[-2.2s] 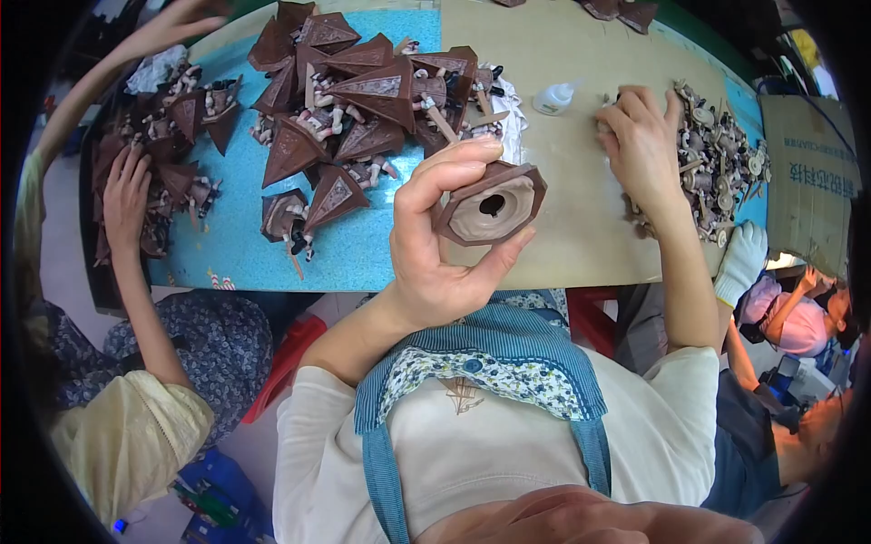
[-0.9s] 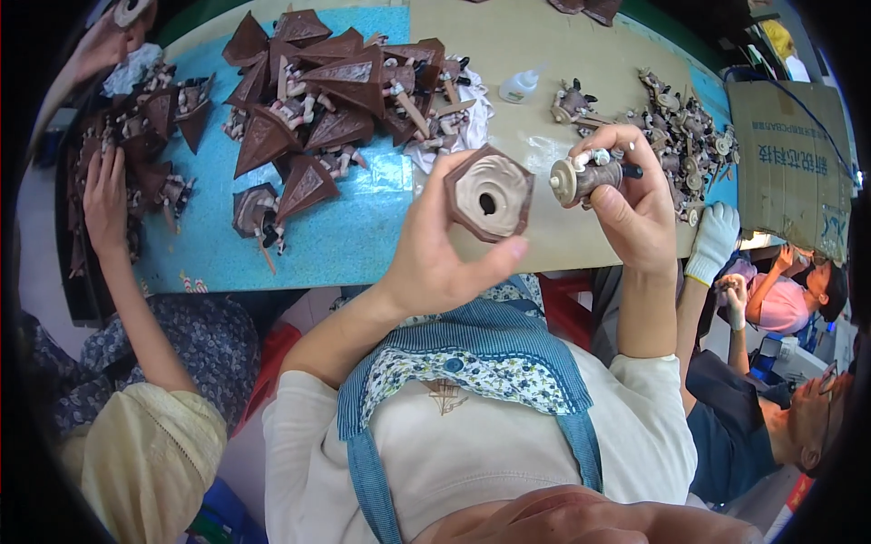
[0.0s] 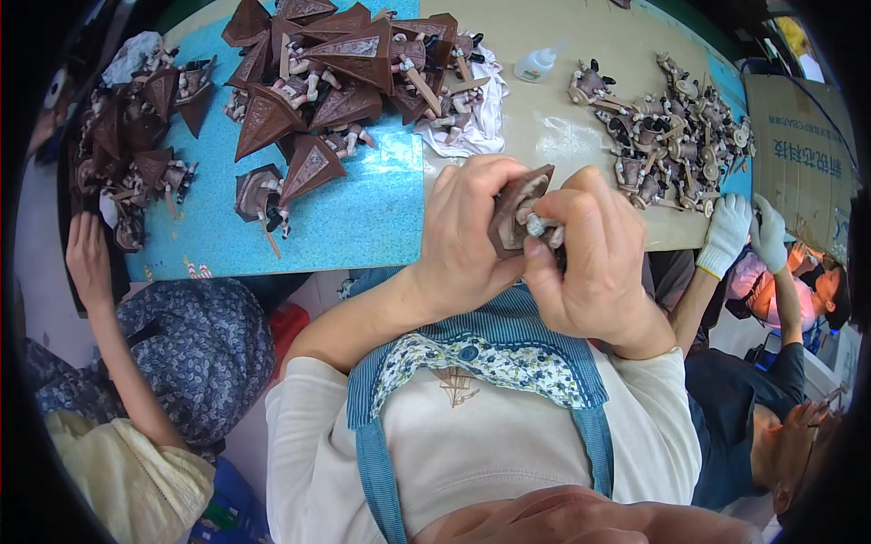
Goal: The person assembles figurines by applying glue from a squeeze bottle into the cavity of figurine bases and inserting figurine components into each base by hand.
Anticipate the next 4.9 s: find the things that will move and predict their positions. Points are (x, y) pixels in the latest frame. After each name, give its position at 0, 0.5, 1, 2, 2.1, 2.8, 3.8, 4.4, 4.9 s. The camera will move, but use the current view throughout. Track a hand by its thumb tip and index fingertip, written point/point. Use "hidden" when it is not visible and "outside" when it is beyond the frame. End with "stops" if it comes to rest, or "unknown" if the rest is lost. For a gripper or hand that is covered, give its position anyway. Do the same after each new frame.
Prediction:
brown pyramid figurine base: (517, 211) (509, 208) (513, 239) (198, 141) (195, 140) (176, 160) hidden hidden hidden
small figurine body: (547, 228) (548, 214) (406, 157) (223, 111) (219, 110) (173, 127) hidden hidden hidden
pile of assembled brown figurines: (340, 92) (340, 92) (340, 92) (298, 75) (291, 76) (228, 105) (229, 102) (227, 98) (235, 86)
white cloth rag: (474, 116) (474, 116) (474, 116) (474, 116) (474, 116) hidden (394, 77) (358, 117) (403, 87)
left hand: (539, 237)/(519, 166) (540, 246)/(520, 169) (510, 280)/(552, 201) (220, 129)/(183, 137) (219, 129)/(182, 137) (193, 188)/(172, 175) (266, 192)/(174, 190) (295, 171)/(191, 183) (274, 167)/(181, 172)
right hand: (538, 249)/(545, 212) (538, 238)/(543, 195) (558, 257)/(540, 242) (420, 102)/outside (410, 102)/outside (338, 111)/(297, 11) (294, 175)/(267, 53) (377, 115)/(343, 31) (426, 118)/(379, 68)

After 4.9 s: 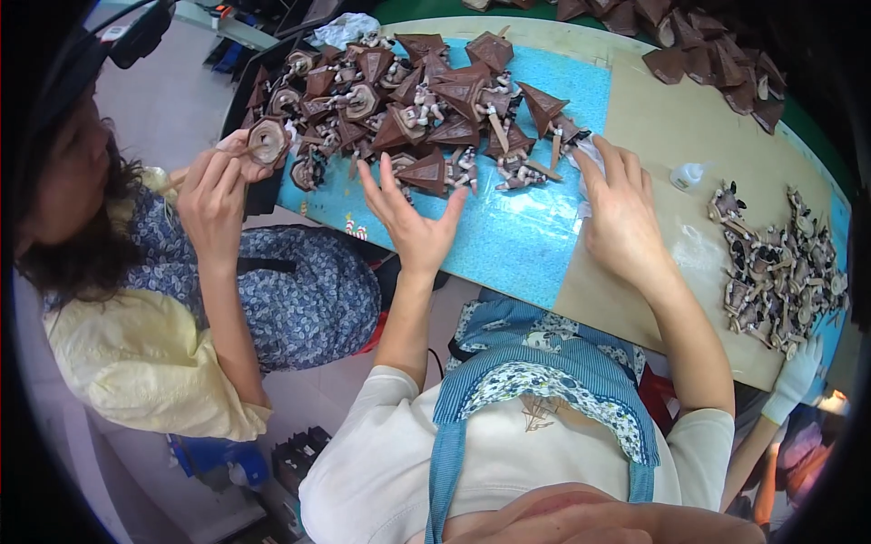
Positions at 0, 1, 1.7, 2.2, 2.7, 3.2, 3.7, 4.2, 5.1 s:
pile of assembled brown figurines: (456, 112) (422, 113) (426, 108) (411, 103) (417, 117) stops
white cloth rag: (588, 170) (598, 194) (606, 194) (660, 241) stops
glue squeeze bottle: (687, 175) (687, 175) (687, 175) (687, 175) (678, 176) (725, 206) (695, 287) (677, 295) (714, 217)
brown pyramid figurine base: hidden hidden (674, 69) (674, 69) (667, 43) (632, 182) (614, 259) (613, 262) (614, 240)
left hand: (464, 192)/(385, 158) (460, 187)/(376, 154) (559, 201)/(578, 174) (539, 145)/(561, 124) (679, 87)/(679, 54) (633, 170)/(638, 155) (627, 310)/(625, 229) (632, 314)/(631, 240) (623, 291)/(617, 210)
right hand: (601, 204)/(578, 150) (497, 154)/(474, 55) (618, 237)/(612, 226) (669, 242)/(679, 225) (666, 190)/(682, 166) (714, 213)/(715, 184) (678, 303)/(700, 270) (665, 309)/(685, 279) (704, 224)/(712, 199)

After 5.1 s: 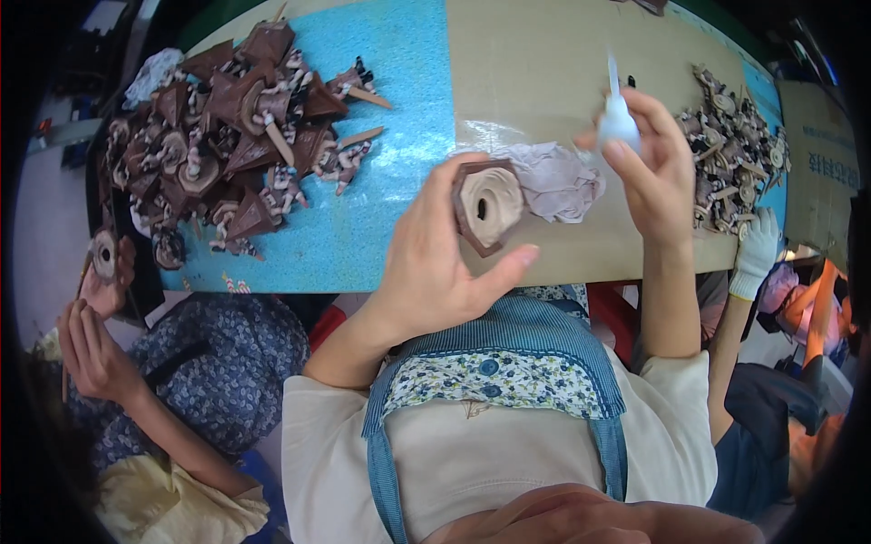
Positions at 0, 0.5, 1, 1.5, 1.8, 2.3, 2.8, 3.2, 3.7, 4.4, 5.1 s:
glue squeeze bottle: (618, 128) (539, 69) stops
brown pyramid figurine base: (489, 204) (451, 183) (455, 194) (405, 199) (444, 198) (526, 224) (539, 231) (543, 247) (537, 250) (535, 201) (540, 249)
small figurine body: hidden hidden (625, 112) (666, 127) (656, 162) (576, 242) (561, 267) (566, 274) (576, 249) (578, 193) (579, 240)
left hand: (524, 255)/(483, 161) (483, 216)/(429, 142) (524, 180)/(418, 175) (530, 183)/(348, 169) (533, 231)/(422, 144) (575, 259)/(529, 174) (579, 258)/(535, 186) (584, 280)/(554, 198) (570, 307)/(568, 214) (580, 216)/(525, 162) (561, 310)/(576, 216)
right hand: (605, 139)/(607, 104) (591, 68)/(592, 30) (622, 122)/(631, 94) (647, 152)/(674, 112) (636, 191)/(654, 134) (571, 252)/(568, 223) (562, 287)/(578, 266) (575, 291)/(577, 260) (586, 264)/(561, 231) (556, 198)/(575, 171) (572, 258)/(556, 220)

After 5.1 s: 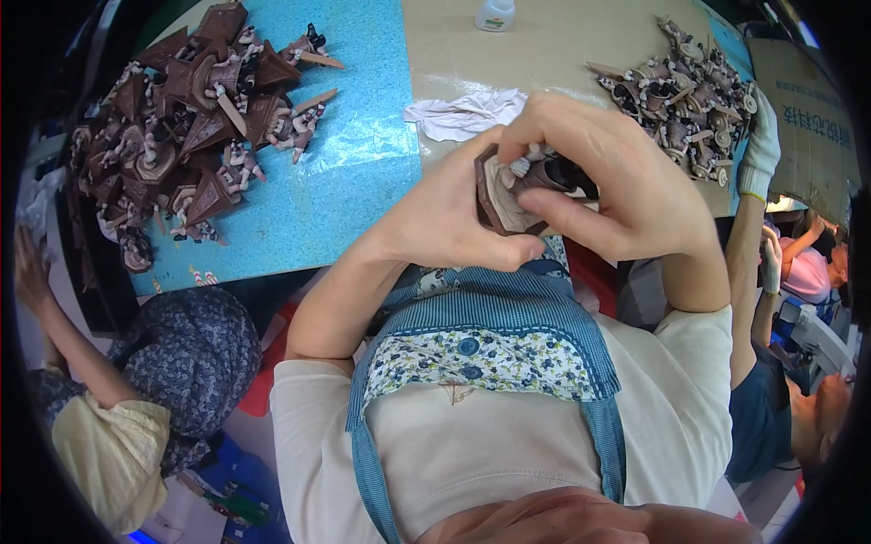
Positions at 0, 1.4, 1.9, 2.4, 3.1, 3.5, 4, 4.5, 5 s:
glue squeeze bottle: (495, 14) (495, 14) (495, 14) (495, 14) (495, 14) (495, 14) (495, 14) (495, 14) (510, 34)
brown pyramid figurine base: (506, 192) (511, 220) (503, 217) (509, 201) (492, 196) (498, 248) (477, 227) (315, 55) hidden
small figurine body: (547, 174) (553, 214) (546, 191) (551, 187) (536, 184) (494, 130) (436, 66) (381, 15) hidden
left hand: (536, 257)/(543, 159) (531, 287)/(559, 203) (530, 281)/(550, 198) (540, 243)/(517, 157) (526, 246)/(513, 150) (462, 295)/(536, 214) (480, 283)/(543, 226) (375, 71)/(331, 9) outside
right hand: (541, 196)/(519, 153) (548, 235)/(542, 192) (529, 217)/(522, 174) (520, 180)/(533, 169) (540, 200)/(518, 164) (548, 251)/(512, 234) (532, 295)/(509, 266) (539, 96)/(540, 17) (497, 55)/(499, 26)

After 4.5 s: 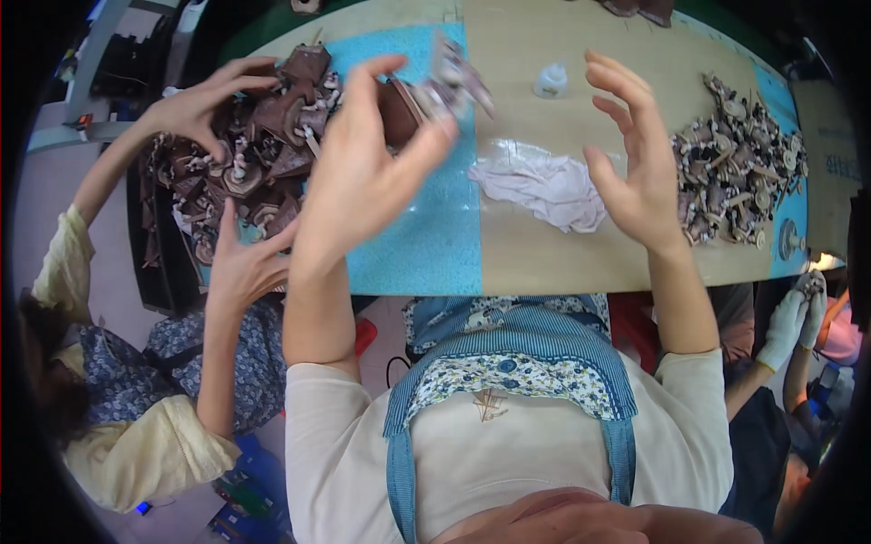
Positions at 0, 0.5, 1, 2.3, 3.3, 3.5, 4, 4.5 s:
glue squeeze bottle: (551, 80) (564, 100) (592, 120) (636, 237) (631, 155) (630, 156) (691, 155) (681, 202)
brown pyramid figurine base: hidden hidden outside (535, 220) (389, 48) (368, 29) stops
brown pyramid figurine base: hidden hidden hidden hidden hidden outside (558, 115) (543, 189)
left hand: (446, 132)/(409, 71) (374, 35)/(338, 19) outside (570, 278)/(546, 178) (425, 19)/outside outside (581, 144)/(553, 85) (575, 236)/(546, 141)
right hand: (586, 158)/(582, 86) (554, 118)/(555, 90) (578, 131)/(578, 102) (617, 253)/(631, 213) (633, 168)/(622, 133) (628, 171)/(620, 135) (686, 173)/(687, 133) (654, 229)/(678, 181)

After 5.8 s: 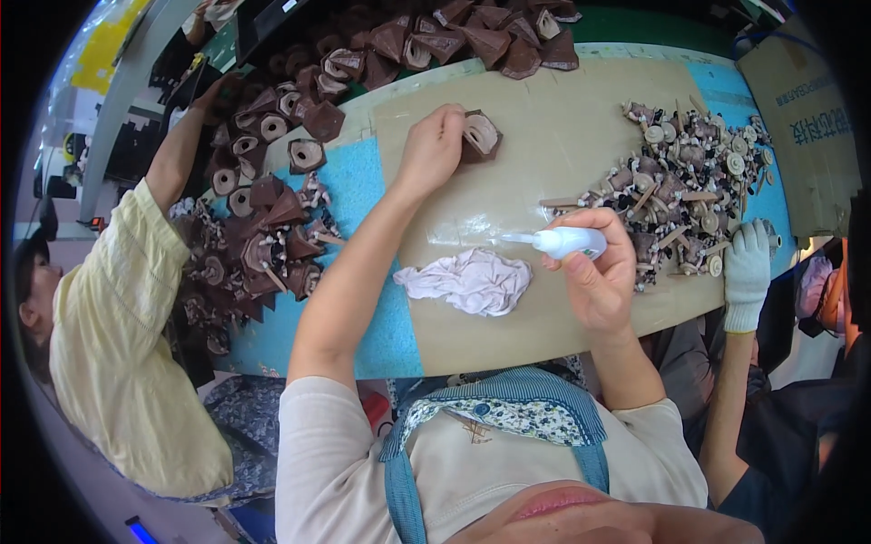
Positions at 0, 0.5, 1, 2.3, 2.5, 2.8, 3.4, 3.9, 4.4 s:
glue squeeze bottle: (569, 243) (558, 300) (492, 352) (498, 322) (499, 321) (500, 320) (542, 252) (471, 189) (496, 284)
brown pyramid figurine base: (475, 137) (456, 306) (442, 326) (437, 319) (437, 320) (436, 319) (432, 304) (415, 282) (403, 275)
left hand: (460, 110)/(467, 120) (473, 358)/(482, 269) (473, 381)/(456, 291) (467, 369)/(451, 290) (468, 370)/(452, 291) (467, 368)/(452, 292) (468, 346)/(435, 274) (435, 308)/(395, 250) (435, 285)/(377, 255)
right hand: (569, 260)/(568, 223) (544, 321)/(565, 269) (488, 360)/(480, 335) (491, 340)/(488, 305) unknown

